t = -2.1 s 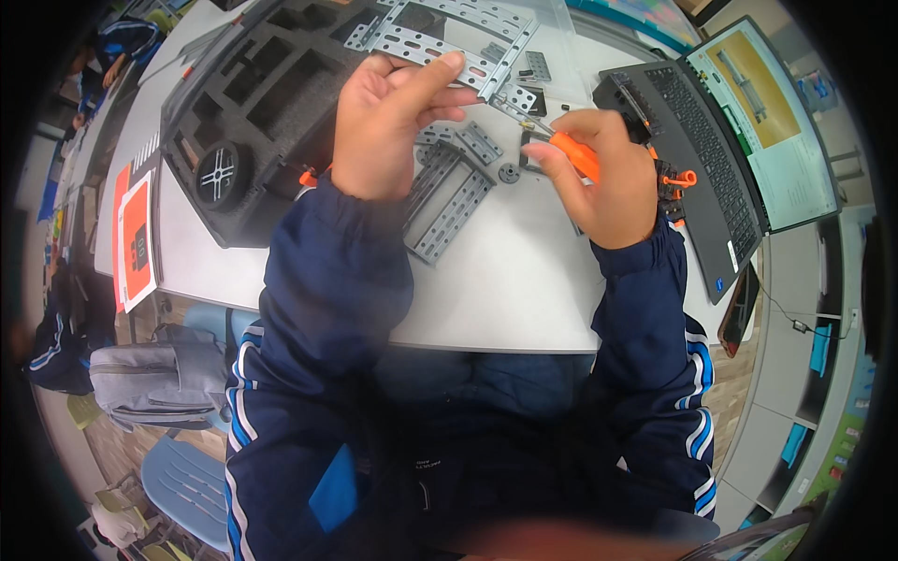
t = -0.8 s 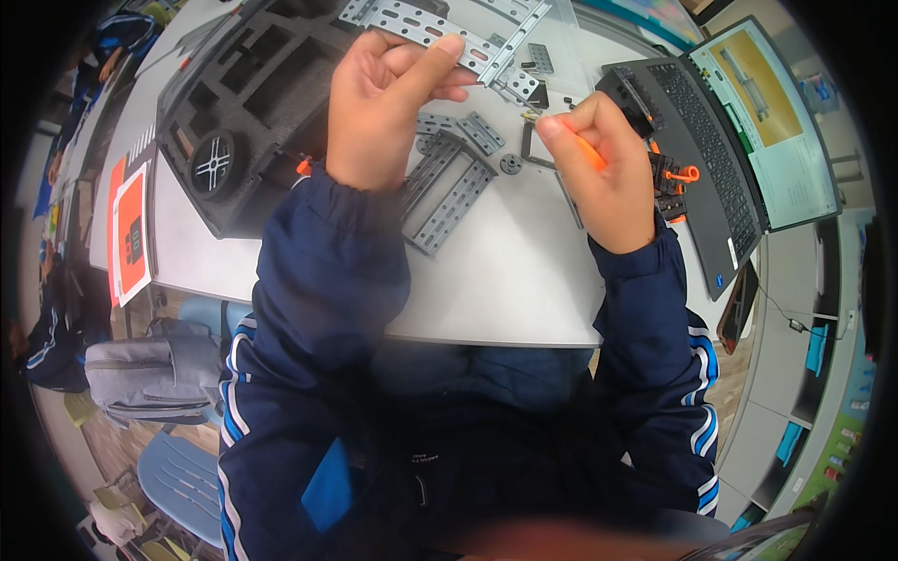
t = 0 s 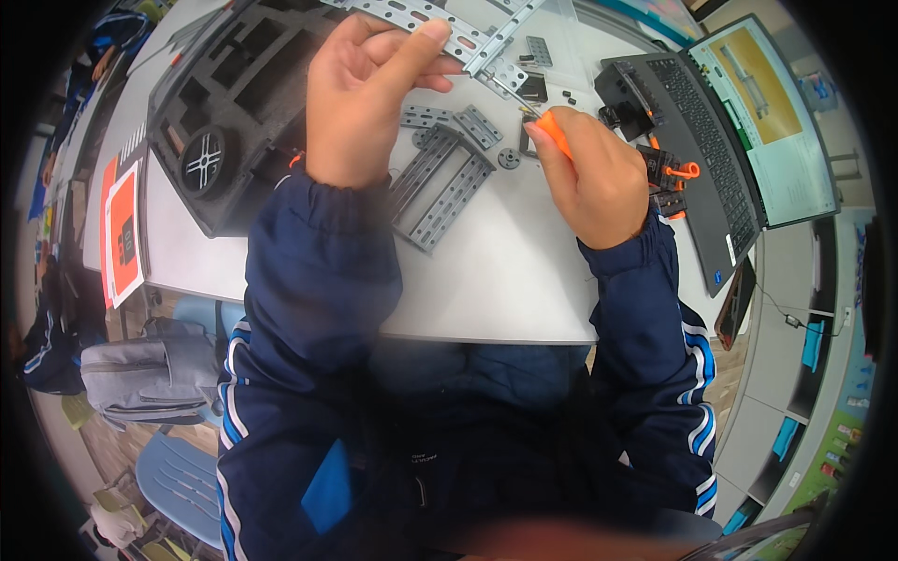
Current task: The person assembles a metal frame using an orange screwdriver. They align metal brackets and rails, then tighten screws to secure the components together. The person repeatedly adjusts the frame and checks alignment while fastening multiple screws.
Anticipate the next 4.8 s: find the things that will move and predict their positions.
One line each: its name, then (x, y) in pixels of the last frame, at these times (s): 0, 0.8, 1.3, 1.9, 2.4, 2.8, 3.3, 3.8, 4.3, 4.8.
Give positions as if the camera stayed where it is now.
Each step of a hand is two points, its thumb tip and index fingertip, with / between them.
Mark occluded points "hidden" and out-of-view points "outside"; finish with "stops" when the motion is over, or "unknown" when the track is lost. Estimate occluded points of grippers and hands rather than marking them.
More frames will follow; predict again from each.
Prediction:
gray perforated metal frame: (452, 17) (458, 18) (469, 15) (477, 22) (451, 24) (450, 28) (477, 20) (533, 45) (501, 21) (483, 17)
orange screwdriver: (547, 125) (547, 128) (554, 130) (541, 132) (545, 114) (557, 120) (544, 134) (547, 135) (541, 140) (532, 139)
left hand: (435, 31)/(429, 32) (438, 31)/(437, 30) (435, 29)/(432, 32) (440, 33)/(434, 36) (410, 32)/(418, 45) (431, 37)/(439, 47) (463, 50)/(460, 21) (485, 92)/(496, 51) (484, 60)/(473, 24) (466, 46)/(456, 21)
right hand: (527, 134)/(550, 122) (523, 134)/(545, 126) (536, 110)/(545, 128) (549, 107)/(544, 151) (536, 129)/(555, 107) (541, 130)/(561, 114) (540, 130)/(520, 152) (537, 135)/(523, 130) (532, 137)/(516, 149) (525, 139)/(523, 145)

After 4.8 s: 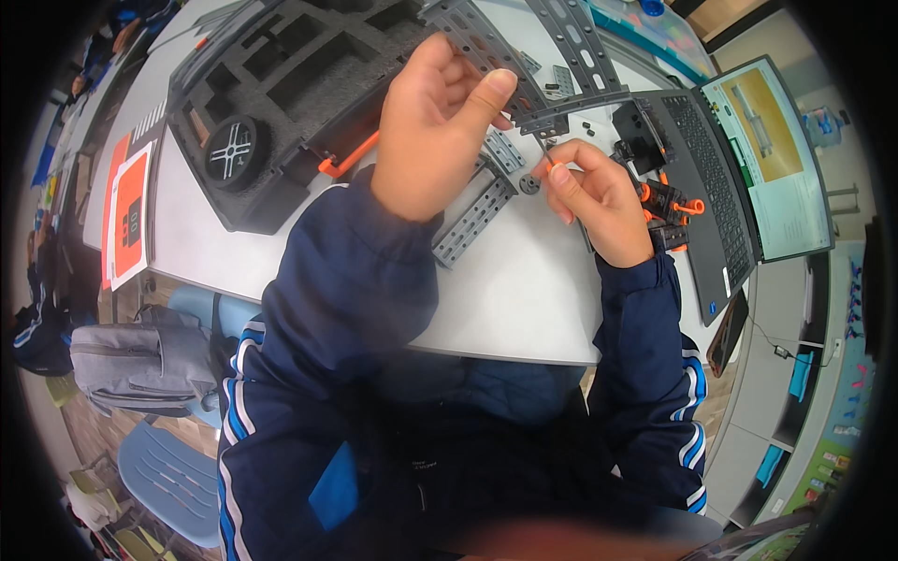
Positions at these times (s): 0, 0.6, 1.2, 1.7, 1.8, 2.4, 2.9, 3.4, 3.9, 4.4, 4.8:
gray perforated metal frame: (530, 49) (498, 44) (505, 56) (515, 81) (514, 78) (514, 63) (545, 57) (589, 67) (564, 66) (547, 60) (528, 50)
orange screwdriver: (557, 168) (601, 150) (598, 165) (571, 176) (565, 175) (560, 176) (581, 155) (587, 159) (571, 157) stops
left hand: (513, 75)/(503, 48) (500, 63)/(495, 61) (476, 63)/(482, 63) (460, 62)/(471, 56) (464, 62)/(479, 53) (470, 61)/(485, 46) (504, 70)/(489, 38) (546, 140)/(560, 97) (516, 88)/(511, 50) (493, 71)/(492, 41) (485, 65)/(496, 49)
right hand: (551, 168)/(546, 173) (587, 154)/(602, 140) (584, 169)/(606, 158) (546, 184)/(569, 184) (541, 182)/(566, 185) (571, 151)/(553, 191) (570, 165)/(588, 150) (572, 167)/(586, 151) (561, 174)/(576, 154) (552, 180)/(568, 157) (554, 179)/(570, 158)

